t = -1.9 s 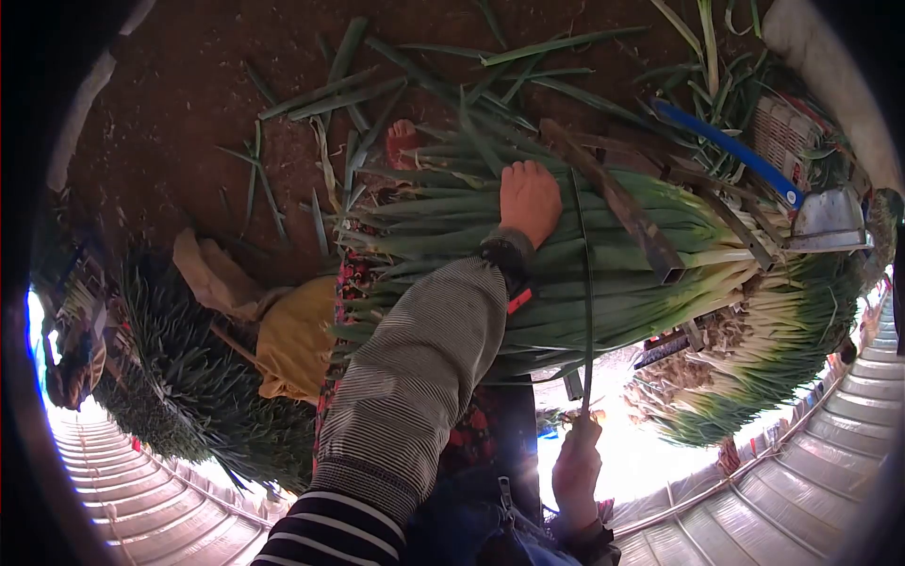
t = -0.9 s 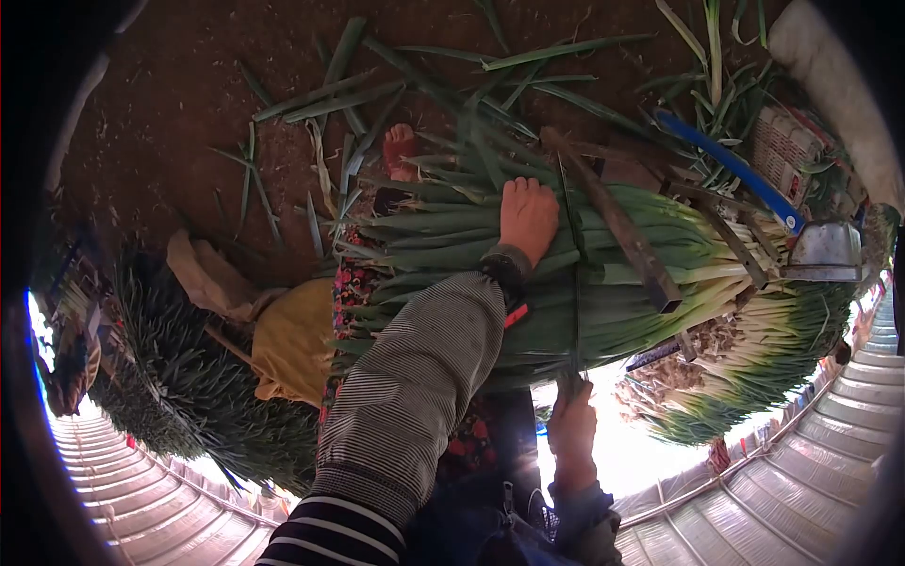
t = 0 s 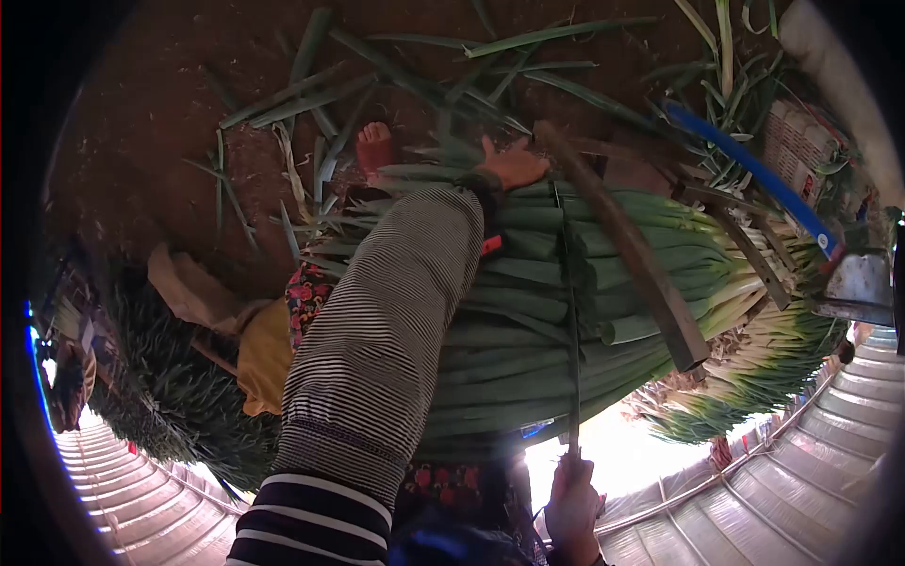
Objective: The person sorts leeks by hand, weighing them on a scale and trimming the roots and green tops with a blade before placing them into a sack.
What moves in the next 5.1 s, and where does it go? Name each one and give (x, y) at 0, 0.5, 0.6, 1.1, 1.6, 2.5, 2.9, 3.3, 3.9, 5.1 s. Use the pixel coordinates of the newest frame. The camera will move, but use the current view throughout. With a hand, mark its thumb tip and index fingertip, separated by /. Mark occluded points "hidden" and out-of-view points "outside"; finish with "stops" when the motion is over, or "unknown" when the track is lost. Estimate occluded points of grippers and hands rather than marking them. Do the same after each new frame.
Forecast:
long knife: (574, 333) (573, 295) (568, 289) (561, 363) (556, 431) hidden hidden hidden hidden hidden
bunch of green leek tops: (495, 304) (484, 322) (485, 332) (480, 333) (447, 354) (462, 356) (458, 367) stops
left hand: (542, 169)/(538, 166) (519, 220)/(508, 226) (521, 232)/(508, 240) (519, 245)/(505, 248) (507, 271)/(490, 270) (499, 241)/(506, 222) (489, 255)/(502, 242) (483, 263)/(498, 251) (482, 257)/(495, 246) (423, 280)/(432, 267)
right hand: (557, 470)/(566, 457) (553, 375)/(568, 364) (548, 365)/(562, 356) (553, 427)/(562, 410) (555, 517)/(555, 507) (511, 430)/(514, 423) (507, 412)/(506, 407) (500, 395)/(501, 390) (489, 410)/(492, 403) (489, 333)/(496, 323)

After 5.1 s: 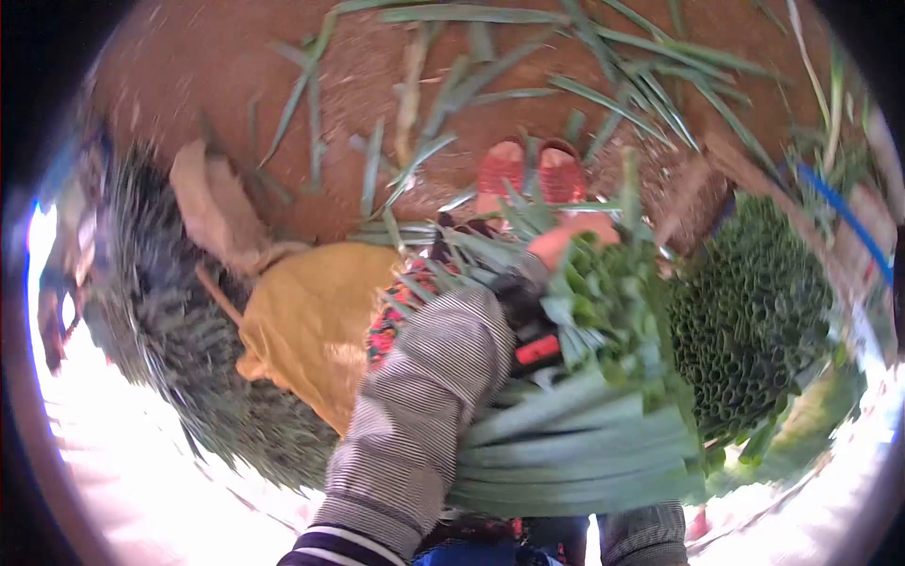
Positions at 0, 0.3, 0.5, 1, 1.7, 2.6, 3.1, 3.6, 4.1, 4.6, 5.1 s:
bunch of green leek tops: (587, 389) (602, 417) (497, 432) outside (286, 433) (287, 442) (281, 425) (293, 394) (295, 392) (297, 390) (309, 379)
yellow woven sack: (318, 325) (318, 325) (318, 325) (318, 325) (318, 325) (318, 325) (318, 325) (334, 346) (306, 336) (311, 330) (326, 325)
left hand: (605, 262)/(608, 251) (512, 258)/(532, 226) (341, 288)/(349, 230) outside (314, 402)/(316, 393) (292, 451)/(290, 455) (303, 433)/(301, 433) (279, 381)/(279, 384) (268, 333)/(270, 336) (272, 369)/(267, 359) (364, 446)/(341, 430)
right hand: (643, 349)/(649, 338) (665, 368)/(677, 343) (575, 351)/(590, 295) outside/(313, 547) (262, 403)/(256, 388) (281, 353)/(276, 337) (242, 397)/(234, 382) (244, 393)/(239, 388) (252, 400)/(251, 391) (261, 438)/(242, 423) (400, 505)/(397, 496)

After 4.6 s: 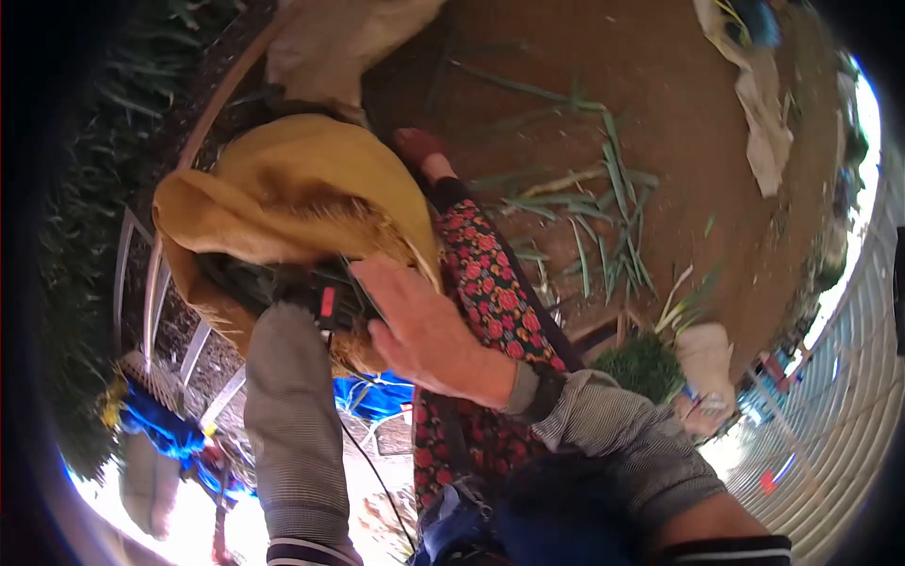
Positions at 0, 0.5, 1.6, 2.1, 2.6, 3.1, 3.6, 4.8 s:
bunch of green leek tops: (262, 280) (318, 274) stops
left hand: (299, 225)/(271, 203) (376, 398)/(360, 367) (591, 464)/(600, 459) (629, 428)/(633, 425) (632, 427)/(636, 424) (631, 436)/(637, 433) (588, 468)/(593, 462) (607, 453)/(610, 448)
right hand: (380, 322)/(365, 273) (516, 443)/(512, 434) (582, 480)/(582, 476) (628, 436)/(633, 430) (623, 429)/(628, 427) (626, 439)/(631, 435) (597, 468)/(598, 464) (629, 421)/(638, 413)

